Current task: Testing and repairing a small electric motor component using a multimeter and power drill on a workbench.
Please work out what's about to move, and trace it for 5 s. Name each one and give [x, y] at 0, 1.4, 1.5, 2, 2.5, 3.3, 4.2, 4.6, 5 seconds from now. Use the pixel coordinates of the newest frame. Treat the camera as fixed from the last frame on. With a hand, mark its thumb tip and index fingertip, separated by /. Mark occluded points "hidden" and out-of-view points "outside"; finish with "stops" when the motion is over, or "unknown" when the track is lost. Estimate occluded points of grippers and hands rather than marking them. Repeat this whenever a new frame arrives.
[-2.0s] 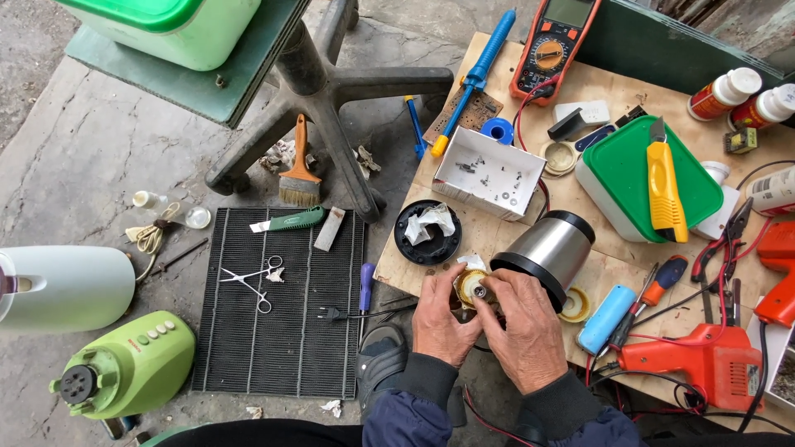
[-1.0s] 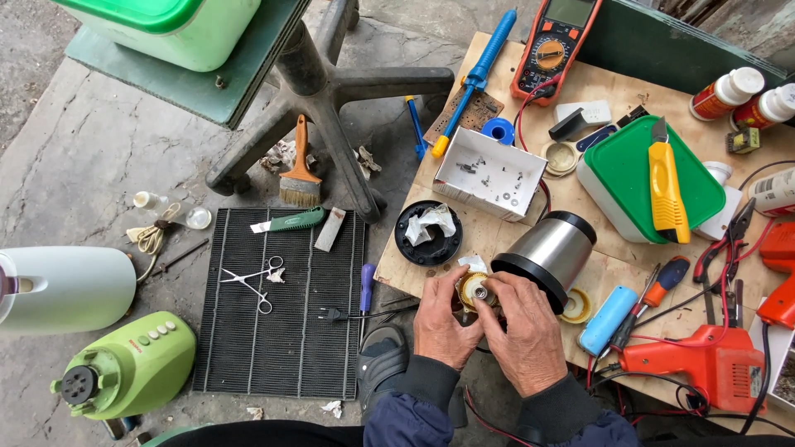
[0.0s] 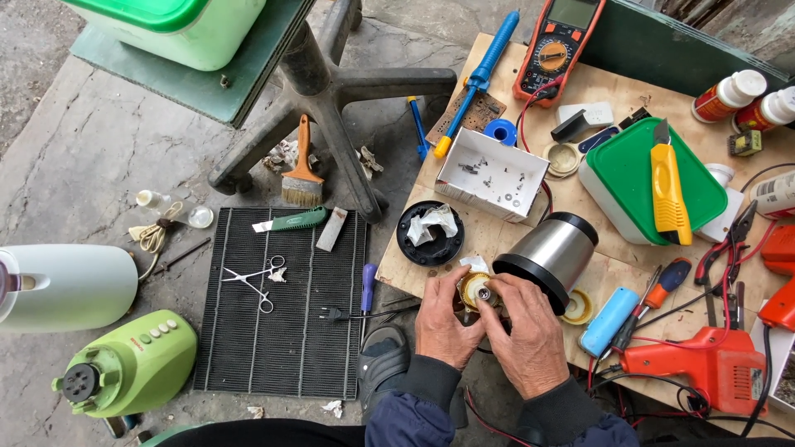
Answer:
cream and yellow round plastic motor cap: [481, 292] [501, 283] [501, 283] [502, 284] [504, 282] [514, 289] [549, 308] [544, 315] [530, 312]
right hand: [483, 303]/[490, 282] [508, 286]/[509, 276] [507, 287]/[510, 276] [511, 287]/[511, 277] [518, 287]/[519, 276] [533, 290]/[529, 279] [573, 314]/[549, 305] [568, 321]/[541, 311] [553, 318]/[526, 309]

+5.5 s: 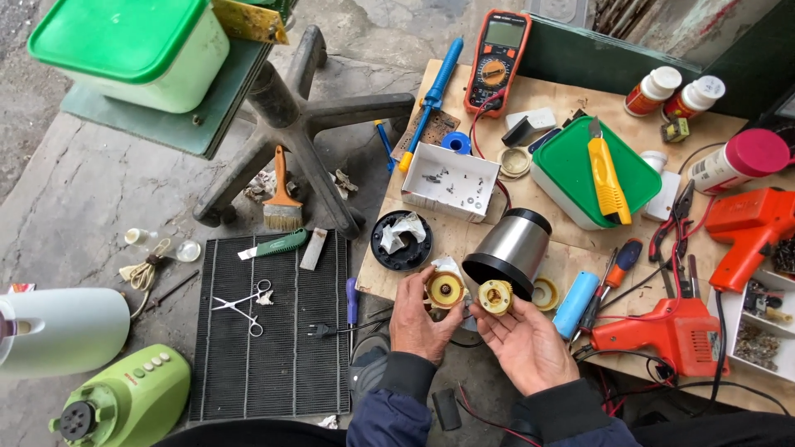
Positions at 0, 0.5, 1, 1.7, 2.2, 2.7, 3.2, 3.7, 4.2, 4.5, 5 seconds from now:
cream and yellow round plastic motor cap: [494, 296] [493, 294] [495, 291] [494, 293] [495, 293] [494, 293] [494, 293] [495, 293] [492, 296] [492, 297] [513, 308]
right hand: [516, 298]/[494, 293] [512, 298]/[490, 291] [513, 294]/[489, 288] [512, 296]/[487, 287] [514, 296]/[488, 286] [513, 296]/[489, 288] [513, 296]/[488, 288] [515, 295]/[488, 288] [510, 299]/[487, 292] [511, 299]/[488, 292] [535, 308]/[503, 300]

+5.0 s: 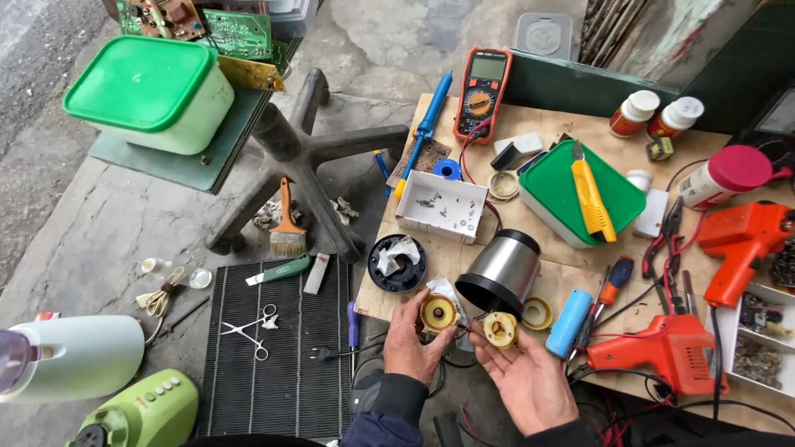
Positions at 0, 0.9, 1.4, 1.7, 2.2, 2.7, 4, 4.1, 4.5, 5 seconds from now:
cream and yellow round plastic motor cap: [499, 329] [542, 342] [548, 316] [535, 313] stops
right hand: [520, 329]/[491, 321] [560, 349]/[539, 338] [565, 317]/[563, 321] [554, 314]/[552, 318] [548, 310]/[547, 321] [574, 314]/[559, 318] [461, 352]/[469, 337] [462, 352]/[471, 335] [474, 345]/[475, 333] [476, 339]/[473, 338]

